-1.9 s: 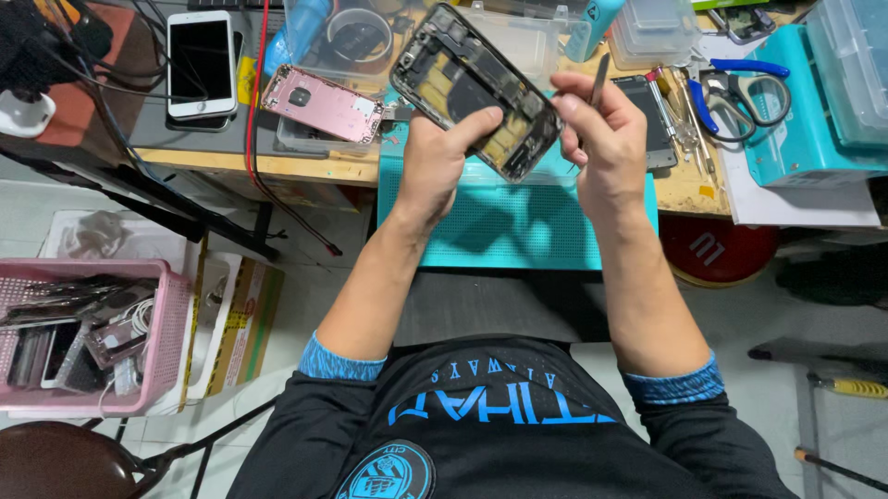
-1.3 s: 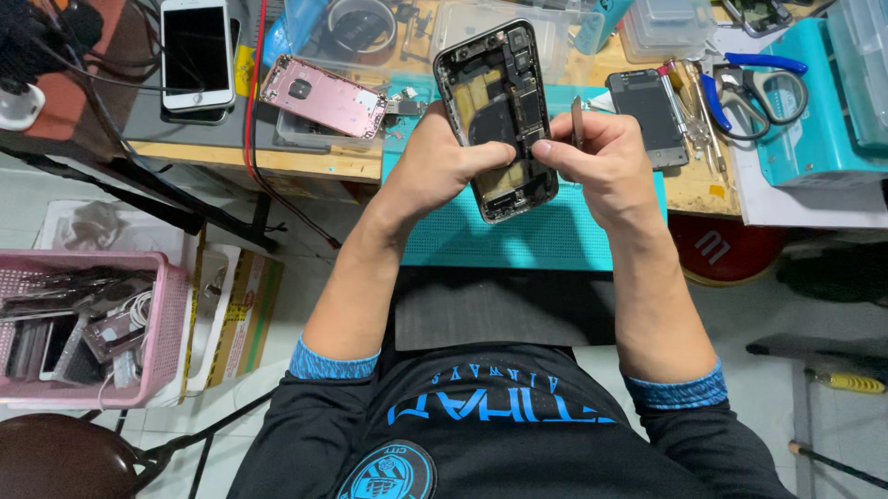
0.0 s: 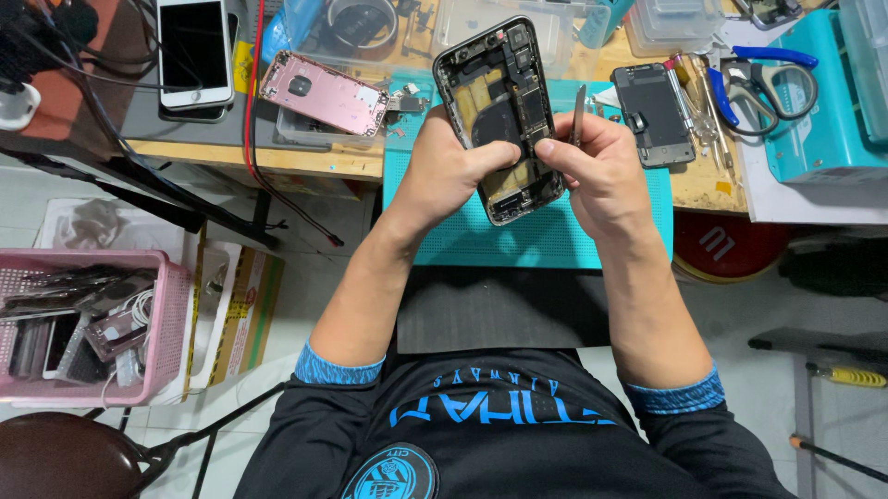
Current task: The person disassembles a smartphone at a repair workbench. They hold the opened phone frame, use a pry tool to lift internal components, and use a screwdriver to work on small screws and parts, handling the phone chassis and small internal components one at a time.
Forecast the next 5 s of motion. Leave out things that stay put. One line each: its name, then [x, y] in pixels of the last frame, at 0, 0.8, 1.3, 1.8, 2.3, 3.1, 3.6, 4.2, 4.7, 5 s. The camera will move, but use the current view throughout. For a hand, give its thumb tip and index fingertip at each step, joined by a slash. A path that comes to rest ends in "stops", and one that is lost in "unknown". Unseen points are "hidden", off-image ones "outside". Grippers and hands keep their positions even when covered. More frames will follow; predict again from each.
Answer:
opened black smartphone chassis: [498, 121] [494, 122] [508, 92] [513, 93] [505, 99] stops
metal tweezers: [579, 118] [578, 121] [592, 122] [599, 142] [590, 140] [586, 136] [586, 133] [587, 128] [595, 131] [594, 131]
left hand: [511, 148]/[519, 123] [510, 148]/[515, 124] [519, 135]/[524, 116] [529, 139]/[533, 131] [527, 140]/[528, 129] [532, 150]/[529, 144] [527, 146]/[528, 142] [528, 145]/[530, 140] [529, 148]/[529, 136] [523, 146]/[526, 134]
right hand: [544, 145]/[540, 130] [539, 146]/[538, 133] [560, 135]/[552, 113] [556, 149]/[554, 123] [550, 143]/[548, 137] [546, 148]/[549, 148] [550, 148]/[553, 147] [549, 145]/[551, 141] [555, 148]/[556, 141] [558, 151]/[556, 138]

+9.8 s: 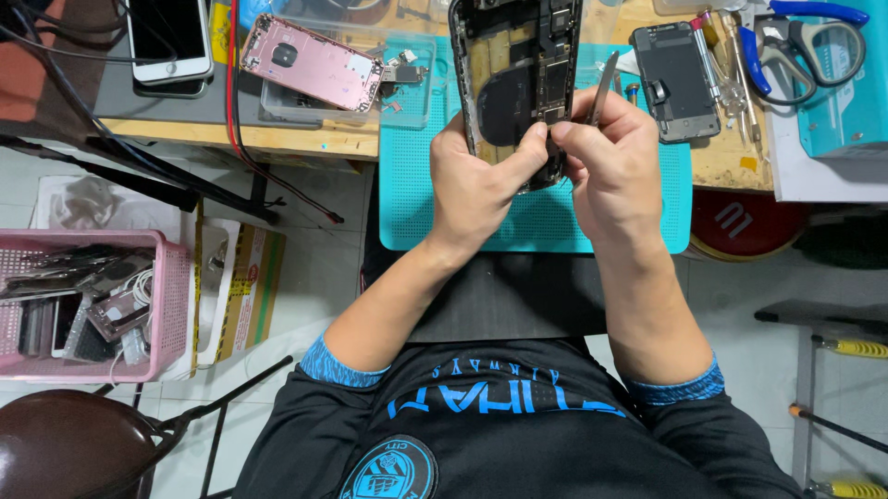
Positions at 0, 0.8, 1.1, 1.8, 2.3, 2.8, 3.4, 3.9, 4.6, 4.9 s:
opened black smartphone chassis: [513, 85] [504, 86] [514, 87] [527, 87] [524, 91] [519, 83] [529, 79] [542, 78] [540, 79] [531, 75]
metal tweezers: [602, 93] [607, 106] [612, 107] [610, 102] [599, 110] [606, 99] [613, 98] [622, 99] [616, 102] [607, 100]
left hand: [540, 129]/[535, 111] [535, 131]/[530, 110] [541, 137]/[533, 118] [540, 144]/[540, 114] [536, 144]/[531, 120] [535, 132]/[534, 111] [548, 125]/[546, 106] [556, 121]/[553, 101] [555, 121]/[551, 99] [546, 116]/[543, 97]
right hand: [563, 127]/[562, 115] [557, 136]/[561, 118] [559, 138]/[562, 124] [560, 134]/[564, 117] [550, 140]/[549, 121] [555, 128]/[559, 117] [563, 125]/[565, 115] [570, 123]/[574, 116] [566, 124]/[570, 117] [559, 120]/[562, 113]

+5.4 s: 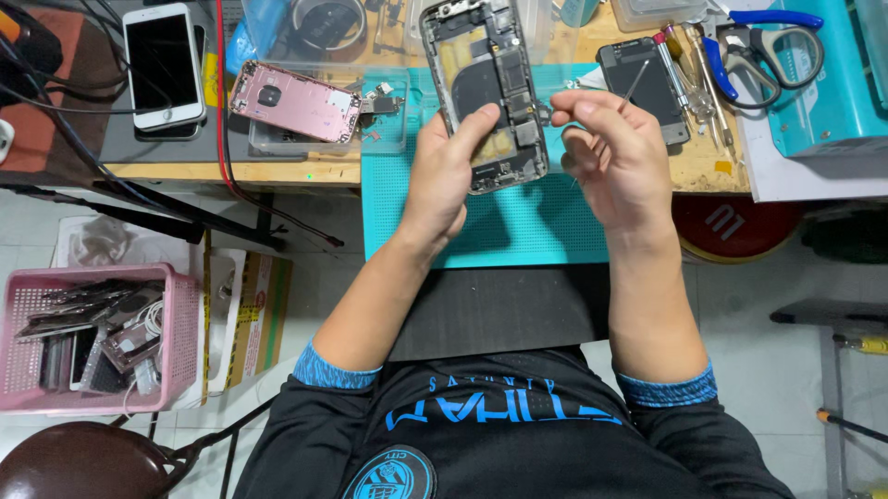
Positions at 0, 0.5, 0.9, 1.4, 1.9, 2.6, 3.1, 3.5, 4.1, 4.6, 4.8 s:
opened black smartphone chassis: [484, 94] [501, 94] [499, 97] [487, 99] [538, 131] [538, 119] [537, 119] [531, 135] [514, 132] [504, 141] [502, 141]
metal tweezers: [629, 91] [601, 103] [613, 97] [605, 98] [627, 95] [602, 107] [593, 110] [593, 109] [610, 101] [599, 113] [594, 116]
left hand: [490, 105]/[507, 97] [507, 121]/[517, 111] [500, 120]/[519, 114] [494, 120]/[513, 113] [528, 162]/[540, 157] [524, 155]/[520, 148] [525, 158]/[523, 145] [523, 157]/[507, 164] [512, 144]/[521, 142] [518, 134]/[516, 117] [517, 133]/[515, 117]
right hand: [586, 103]/[564, 101] [547, 127]/[547, 121] [572, 116]/[551, 117] [565, 116]/[548, 111] [573, 112]/[566, 110] [552, 106]/[556, 96] [550, 104]/[566, 115] [547, 108]/[570, 124] [555, 117]/[552, 102] [539, 135]/[544, 129] [538, 133]/[542, 130]

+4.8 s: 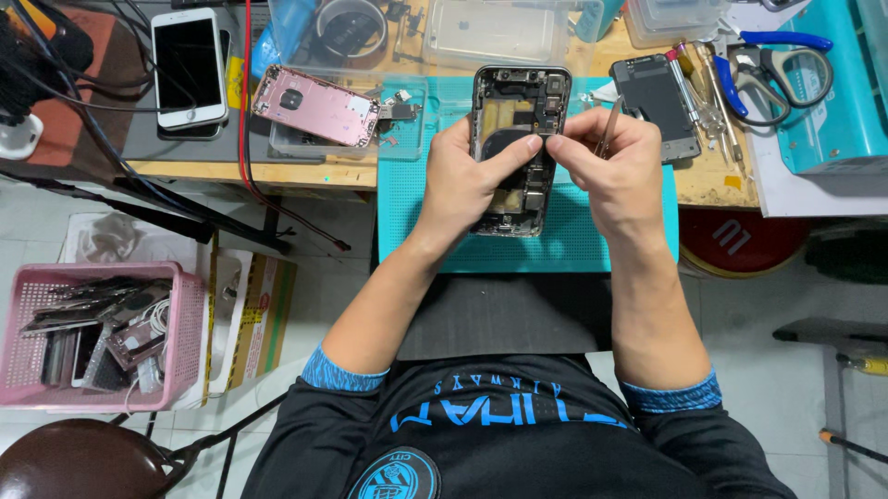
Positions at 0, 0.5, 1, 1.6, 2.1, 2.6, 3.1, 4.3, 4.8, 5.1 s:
opened black smartphone chassis: [518, 150] [518, 156] [517, 158] [466, 108] [416, 107] [462, 109] [477, 110] [503, 178] [501, 188] [490, 192]
metal tweezers: [609, 128] [605, 135] [606, 132] [585, 135] [541, 126] [524, 150] [552, 155] [574, 102] [580, 104] [577, 115]
left hand: [534, 142]/[531, 126] [536, 145]/[533, 130] [531, 139]/[530, 127] [431, 112]/[450, 92] [405, 136]/[402, 111] [461, 145]/[467, 118] [436, 120]/[433, 89] [500, 155]/[495, 128] [490, 141]/[494, 134] [475, 132]/[485, 141]
right hand: [553, 142]/[557, 140] [549, 139]/[558, 141] [551, 140]/[559, 137] [541, 146]/[531, 138] [512, 136]/[513, 106] [494, 170]/[521, 54] [514, 171]/[545, 44] [518, 114]/[521, 107] [522, 111]/[522, 110] [521, 118]/[519, 117]

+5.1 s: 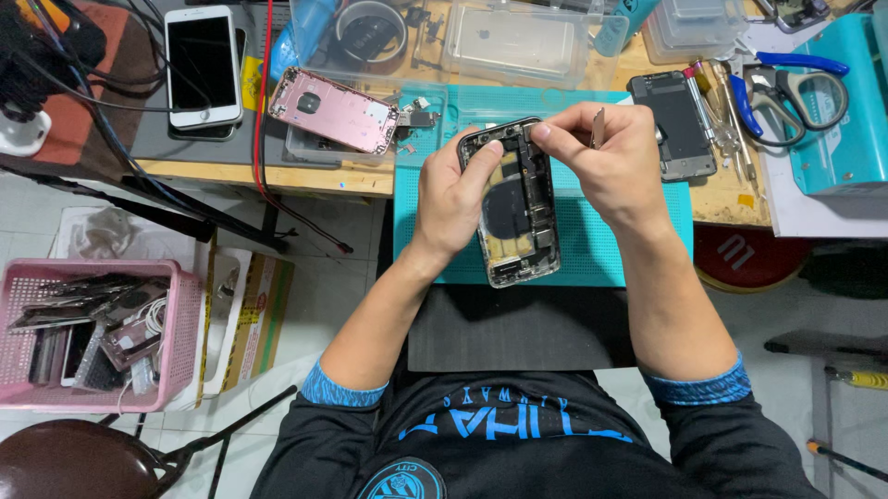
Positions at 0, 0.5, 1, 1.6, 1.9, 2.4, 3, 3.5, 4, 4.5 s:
opened black smartphone chassis: [508, 202] [496, 195] [502, 185] [495, 182] [483, 167] [492, 165] [492, 140] [439, 111] [371, 111] [388, 113]
metal tweezers: [598, 129] [591, 140] [591, 143] [577, 148] [576, 147] [576, 146] [580, 144] [679, 133] [592, 130] [587, 134]
left hand: [496, 143]/[505, 151] [480, 134]/[494, 139] [507, 149]/[498, 130] [513, 156]/[494, 133] [498, 139]/[490, 123] [505, 141]/[496, 122] [512, 145]/[500, 123] [417, 121]/[426, 111] [363, 136]/[362, 118] [385, 143]/[384, 124]
right hand: [541, 130]/[539, 129] [542, 153]/[537, 151] [535, 156]/[535, 149] [527, 156]/[529, 155] [527, 152]/[527, 146] [528, 153]/[531, 147] [529, 148]/[532, 142] [640, 129]/[636, 120] [581, 142]/[592, 119] [580, 151]/[583, 128]

